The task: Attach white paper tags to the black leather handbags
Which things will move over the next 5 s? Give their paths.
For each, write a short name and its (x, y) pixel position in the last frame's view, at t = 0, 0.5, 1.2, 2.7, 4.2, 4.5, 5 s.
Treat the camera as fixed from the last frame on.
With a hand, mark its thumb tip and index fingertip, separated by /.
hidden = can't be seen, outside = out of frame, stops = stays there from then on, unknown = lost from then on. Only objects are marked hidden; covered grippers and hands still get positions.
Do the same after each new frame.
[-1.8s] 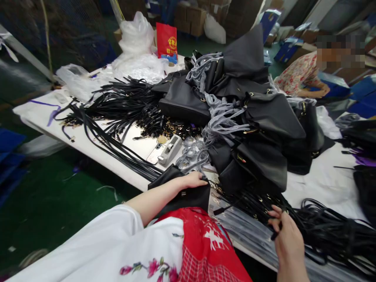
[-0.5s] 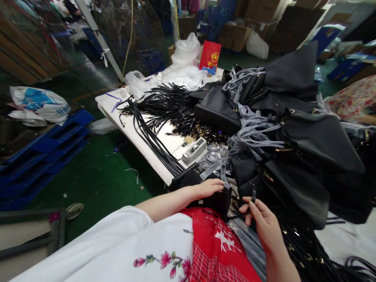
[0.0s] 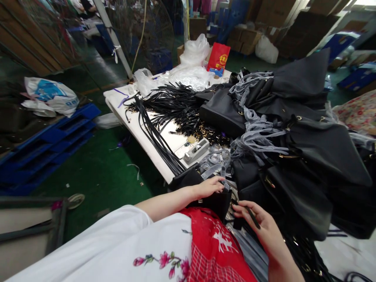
black leather handbag: (200, 190) (198, 191) (197, 190) (197, 187) (198, 183) (197, 185) (206, 180)
thin black leather strap: (248, 211) (239, 199) (228, 193) (235, 202) hidden (237, 198) (240, 197)
left hand: (223, 189)/(226, 181) (224, 192)/(230, 188) (225, 185)/(222, 194) (230, 205)/(231, 200) (235, 206)/(235, 203) (228, 200)/(237, 196) (236, 203)/(242, 200)
right hand: (245, 209)/(239, 205) (244, 192)/(237, 199) (225, 180)/(225, 185) (243, 204)/(240, 199) (219, 186)/(221, 191) (239, 201)/(240, 203) (240, 196)/(242, 200)

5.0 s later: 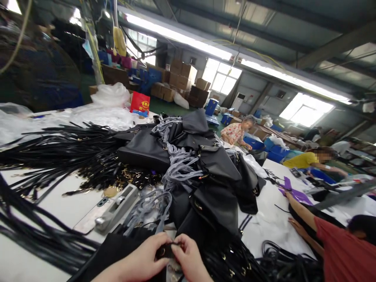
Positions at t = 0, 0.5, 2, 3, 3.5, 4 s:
black leather handbag: (120, 255) (127, 251) (117, 269) (114, 273) (114, 270) (119, 268)
thin black leather strap: (169, 248) (170, 242) (170, 257) (174, 261) (176, 256) (173, 254)
left hand: (165, 261)/(172, 250) (174, 245)/(167, 249) (163, 256)/(169, 257) (161, 259)/(162, 256) (167, 255)/(171, 243) (160, 243)/(167, 233)
right hand: (168, 247)/(173, 249) (168, 244)/(174, 247) (166, 244)/(164, 259) (177, 242)/(180, 256) (180, 249)/(184, 262) (174, 253)/(177, 271)

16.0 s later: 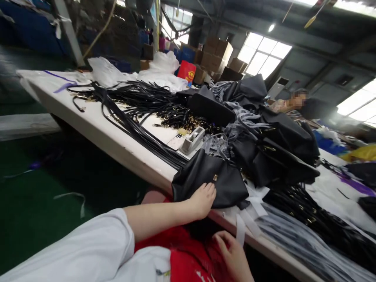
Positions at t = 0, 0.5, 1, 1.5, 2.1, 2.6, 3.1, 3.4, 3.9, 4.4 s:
black leather handbag: (210, 180) (197, 178) (194, 178) (201, 177) (200, 174) (201, 173) (203, 174) stops
white paper strip: (240, 230) (240, 230) (238, 218) (238, 211) (237, 202) (237, 202) (237, 202) (237, 202) (250, 198) (240, 196)
white paper tag: (257, 204) (257, 204) (257, 204) (257, 204) (254, 197) (268, 193) (260, 189) stops
left hand: (213, 207)/(217, 193) (189, 198)/(199, 193) (179, 197)/(193, 193) (195, 202)/(197, 191) (212, 199)/(213, 192) (215, 193)/(217, 188) (211, 185)/(213, 179) (213, 188)/(215, 184) (217, 193)/(218, 190) (218, 194)/(219, 191)
right hand: (217, 237)/(213, 242) (245, 231)/(254, 230) (246, 229)/(241, 219) (233, 193)/(231, 189) (261, 206)/(258, 199) (268, 202)/(270, 205) (257, 204)/(259, 195) (242, 206)/(240, 208) (252, 202)/(256, 201) (250, 200)/(246, 198)

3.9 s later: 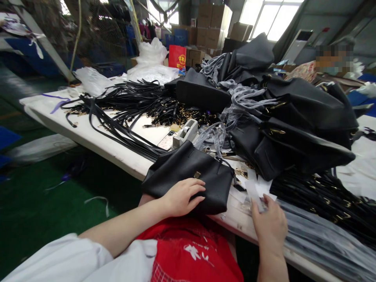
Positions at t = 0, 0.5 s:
white paper strip: (254, 194) (241, 193)
right hand: (256, 200)/(262, 197) (252, 199)/(248, 195)

